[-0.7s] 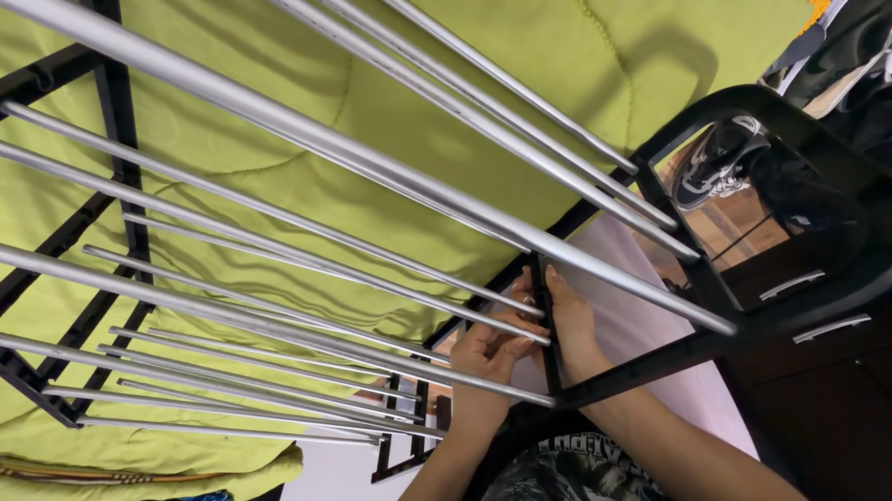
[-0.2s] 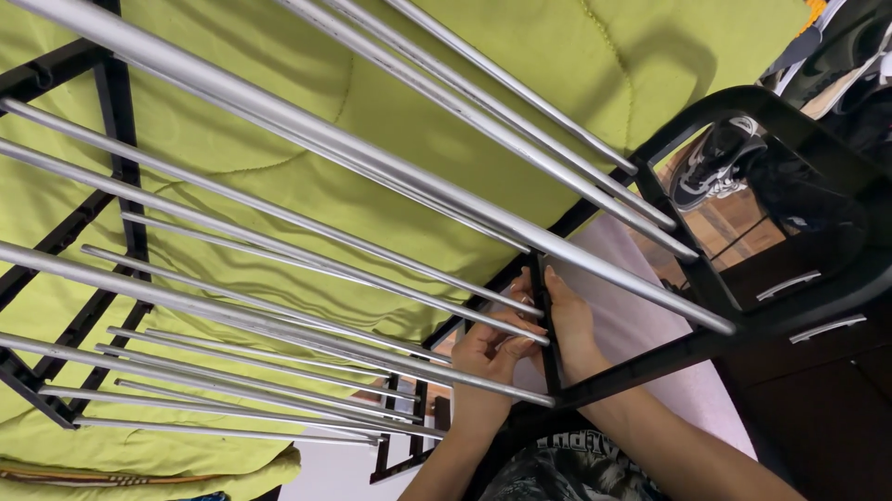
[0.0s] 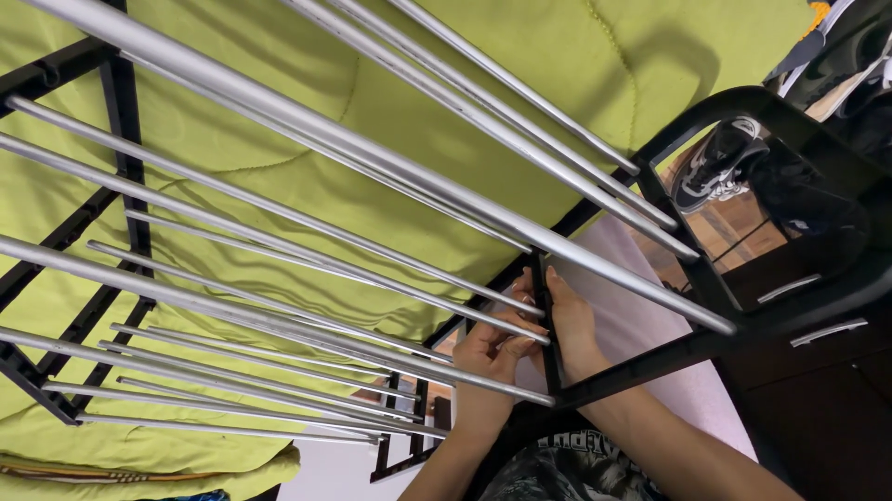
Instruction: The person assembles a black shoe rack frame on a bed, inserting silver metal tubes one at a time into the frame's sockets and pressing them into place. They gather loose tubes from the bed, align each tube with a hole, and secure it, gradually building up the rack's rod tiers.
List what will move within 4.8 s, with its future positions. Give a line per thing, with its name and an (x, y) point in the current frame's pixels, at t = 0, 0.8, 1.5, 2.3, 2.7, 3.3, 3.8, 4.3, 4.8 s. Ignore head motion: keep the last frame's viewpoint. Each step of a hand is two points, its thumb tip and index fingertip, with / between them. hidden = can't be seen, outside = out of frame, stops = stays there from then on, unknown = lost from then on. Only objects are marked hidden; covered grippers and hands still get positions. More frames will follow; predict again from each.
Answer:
black shoe rack with silver tubes: (348, 264) (347, 265) (346, 270) (338, 269) (349, 249) (306, 238) (307, 242) (294, 222) (328, 208)
left hand: (529, 334)/(531, 328) (523, 333)/(522, 322) (520, 332)/(521, 327) (441, 334)/(436, 316) unknown
right hand: (551, 269)/(526, 287) (546, 269)/(524, 282) (544, 270)/(516, 278) (547, 258)/(519, 265) (558, 246)/(531, 257) (557, 231)/(507, 231) (548, 235)/(516, 236) (796, 142)/(679, 127) (766, 146)/(664, 138)

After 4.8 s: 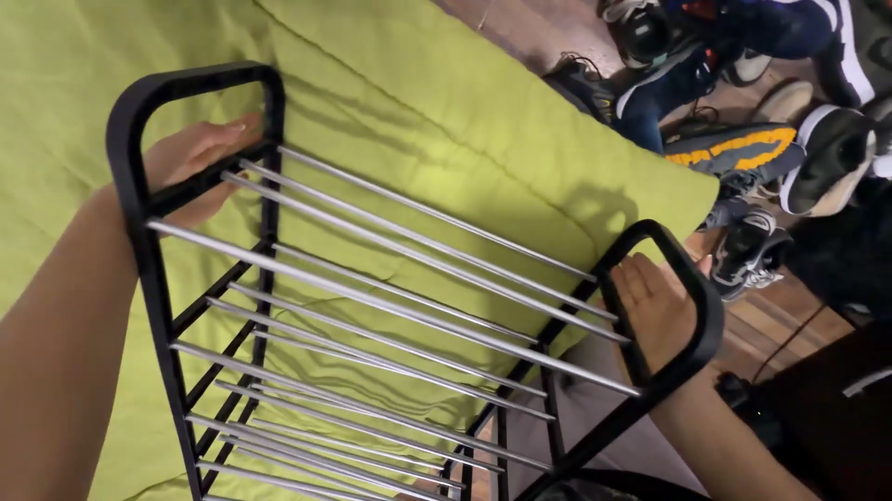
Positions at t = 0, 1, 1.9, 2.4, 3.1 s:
left hand: (235, 128)/(260, 128) (231, 158)/(255, 158) (463, 368)/(477, 334) (580, 278)/(578, 271) (576, 272)/(572, 269)
right hand: (700, 268)/(632, 260) (632, 290)/(606, 297) (618, 280)/(610, 271) (612, 278)/(598, 270) (612, 279)/(598, 274)

